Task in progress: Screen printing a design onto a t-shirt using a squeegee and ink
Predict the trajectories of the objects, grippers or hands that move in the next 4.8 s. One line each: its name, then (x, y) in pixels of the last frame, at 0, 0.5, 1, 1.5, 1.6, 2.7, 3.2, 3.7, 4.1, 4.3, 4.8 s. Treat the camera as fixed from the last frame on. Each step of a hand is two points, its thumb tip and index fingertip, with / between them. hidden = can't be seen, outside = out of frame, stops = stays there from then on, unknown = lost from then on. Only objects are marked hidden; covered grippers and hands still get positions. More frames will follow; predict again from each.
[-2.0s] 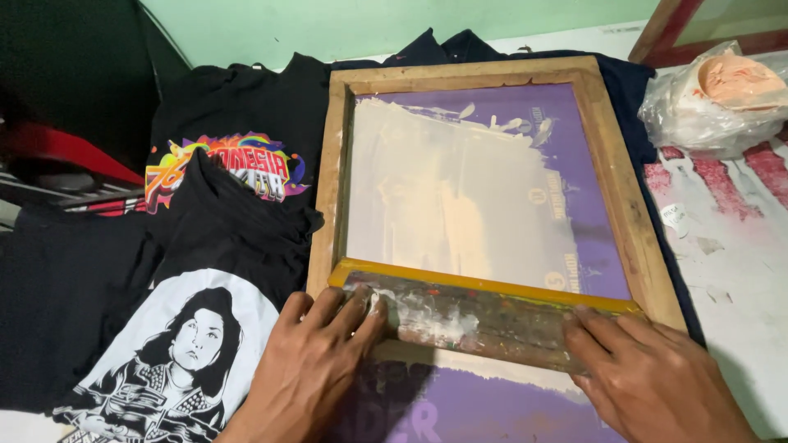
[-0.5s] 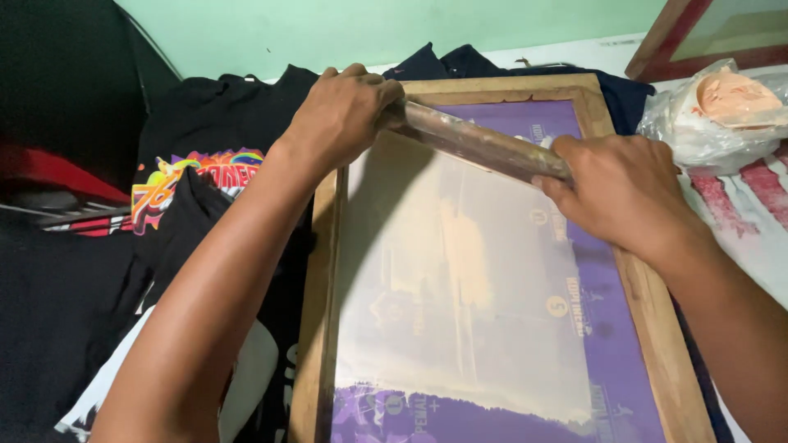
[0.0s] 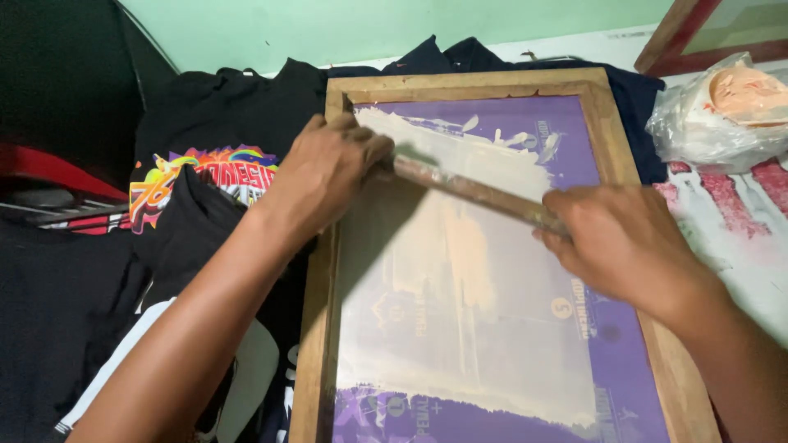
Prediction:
wooden squeegee with yellow blade: (465, 192) (478, 323) (479, 406) (471, 167) (469, 160) (463, 112) (461, 166) (469, 299) (481, 347) (483, 347) (464, 131)
left hand: (393, 171)/(378, 164) (362, 308)/(383, 281) (364, 387)/(364, 375) (395, 138)/(380, 129) (393, 133)/(381, 125) (390, 98)/(383, 86) (396, 158)/(378, 151) (367, 302)/(384, 274) (379, 340)/(381, 328) (375, 333)/(377, 322) (380, 106)/(374, 104)
right hand: (552, 228)/(557, 230) (588, 393)/(579, 369) outside (547, 214)/(568, 194) (546, 208)/(564, 186) (538, 147)/(546, 129) (544, 205)/(556, 206) (579, 357)/(566, 331) (582, 383)/(583, 376) (599, 381)/(601, 366) (549, 174)/(561, 160)

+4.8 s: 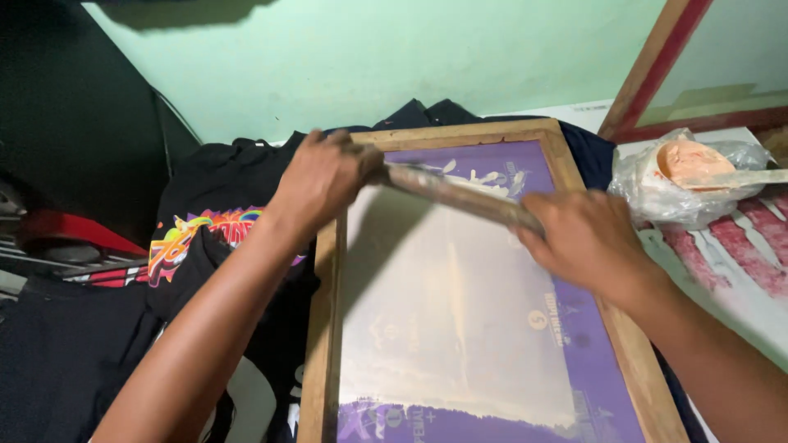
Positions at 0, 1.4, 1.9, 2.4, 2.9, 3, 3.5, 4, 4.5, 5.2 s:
wooden squeegee with yellow blade: (446, 194) (461, 392) (470, 372) (439, 176) (436, 218) (439, 236) (450, 341) (467, 416) (464, 280) (441, 200)
left hand: (373, 173)/(368, 171) (365, 387)/(369, 370) (361, 354)/(369, 342) (369, 157)/(373, 153) (372, 191)/(365, 197) (367, 210)/(368, 216) (356, 340)/(368, 326) (368, 411)/(366, 403) (372, 261)/(366, 258) (378, 182)/(378, 181)
right hand: (522, 232)/(532, 219) outside/(549, 402) (586, 428)/(563, 392) (509, 211)/(519, 198) (512, 250)/(513, 240) (519, 275)/(520, 264) (567, 401)/(547, 369) outside/(571, 432) (561, 328)/(558, 305) (517, 236)/(521, 227)

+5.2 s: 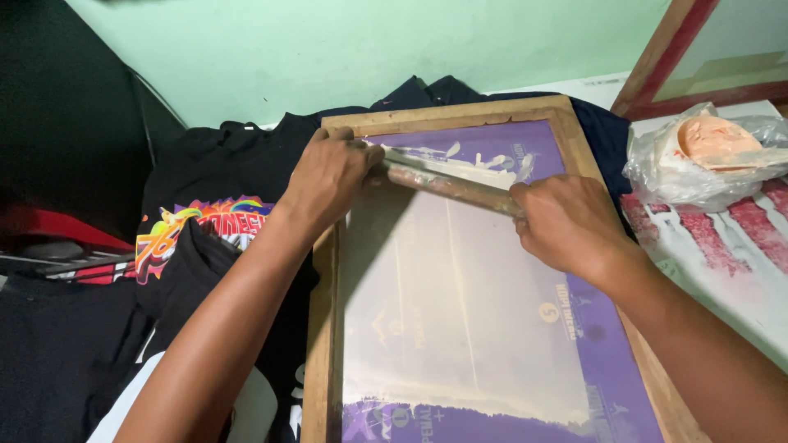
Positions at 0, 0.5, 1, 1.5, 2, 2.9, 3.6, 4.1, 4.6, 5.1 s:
wooden squeegee with yellow blade: (443, 185) (449, 272) (468, 389) (485, 387) (451, 170) (448, 278) (473, 412) (462, 200) (446, 170) (452, 273)
left hand: (376, 167)/(376, 166) (372, 261)/(369, 256) (369, 392)/(372, 376) (369, 376)/(373, 365) (371, 145)/(371, 147) (364, 263)/(370, 259) (363, 407)/(366, 399) (373, 163)/(376, 163) (374, 138)/(375, 143) (375, 251)/(367, 251)
right hand: (524, 221)/(529, 212) (548, 318)/(529, 294) (586, 431)/(572, 407) (611, 438)/(586, 403) (532, 207)/(543, 194) (550, 322)/(538, 300) outside/(580, 429) (548, 249)/(557, 245) (522, 218)/(529, 205) (550, 323)/(549, 315)

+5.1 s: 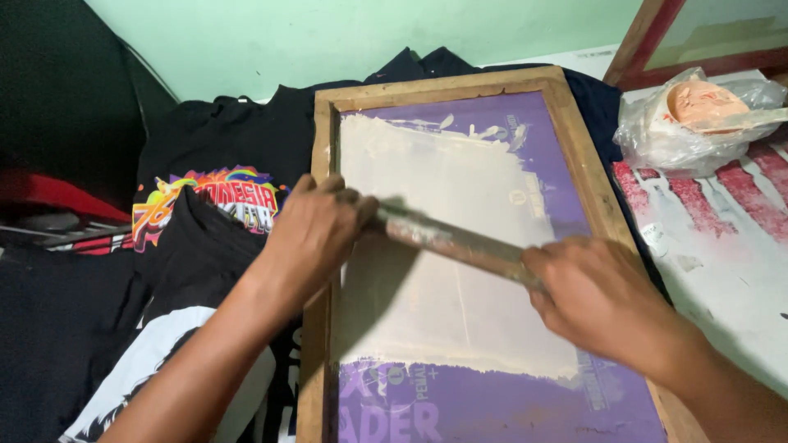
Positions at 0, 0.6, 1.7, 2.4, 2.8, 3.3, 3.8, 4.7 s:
wooden squeegee with yellow blade: (446, 241) (460, 360) (439, 143) (443, 255) (452, 335) (476, 358) (552, 272) (586, 311)
left hand: (370, 221)/(362, 222) (357, 363)/(363, 349) (370, 125)/(371, 121) (364, 244)/(358, 239) (353, 334)/(355, 324) (361, 342)/(372, 306) (485, 428)/(529, 358) (493, 403)/(521, 314)
right hand: (541, 288)/(541, 280) (576, 419)/(556, 377) (521, 178)/(527, 166) (541, 300)/(532, 284) (562, 401)/(548, 363) (592, 417)/(572, 387) (623, 311)/(589, 288) (670, 357)/(643, 314)

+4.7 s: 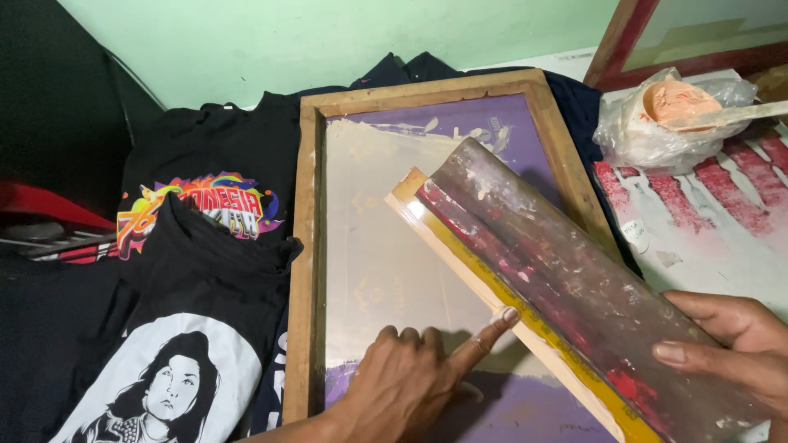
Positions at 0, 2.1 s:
wooden squeegee with yellow blade: (573, 308) (644, 269)
left hand: (482, 399)/(507, 310) (432, 278)/(432, 212)
right hand: (654, 350)/(628, 309) (722, 337)/(708, 317)

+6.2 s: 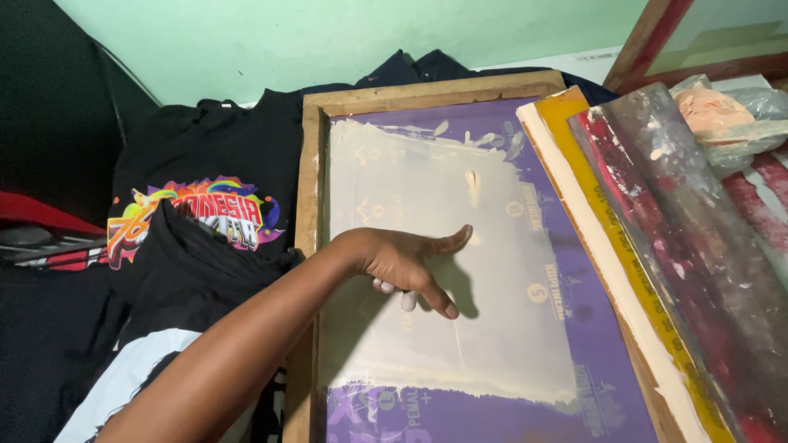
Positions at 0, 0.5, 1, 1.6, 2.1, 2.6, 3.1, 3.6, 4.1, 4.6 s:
wooden squeegee with yellow blade: hidden hidden (612, 242) (477, 152) (454, 136) (446, 130) (439, 143) (443, 178) (454, 224) (466, 297)
left hand: (459, 319)/(461, 238) (430, 308)/(429, 222) (383, 284)/(464, 242) (380, 148)/(397, 51) (351, 109)/(374, 103) (364, 118)/(367, 107) (361, 128)/(370, 120) (367, 171)/(369, 156) (356, 209)/(355, 209) (364, 280)/(362, 281)

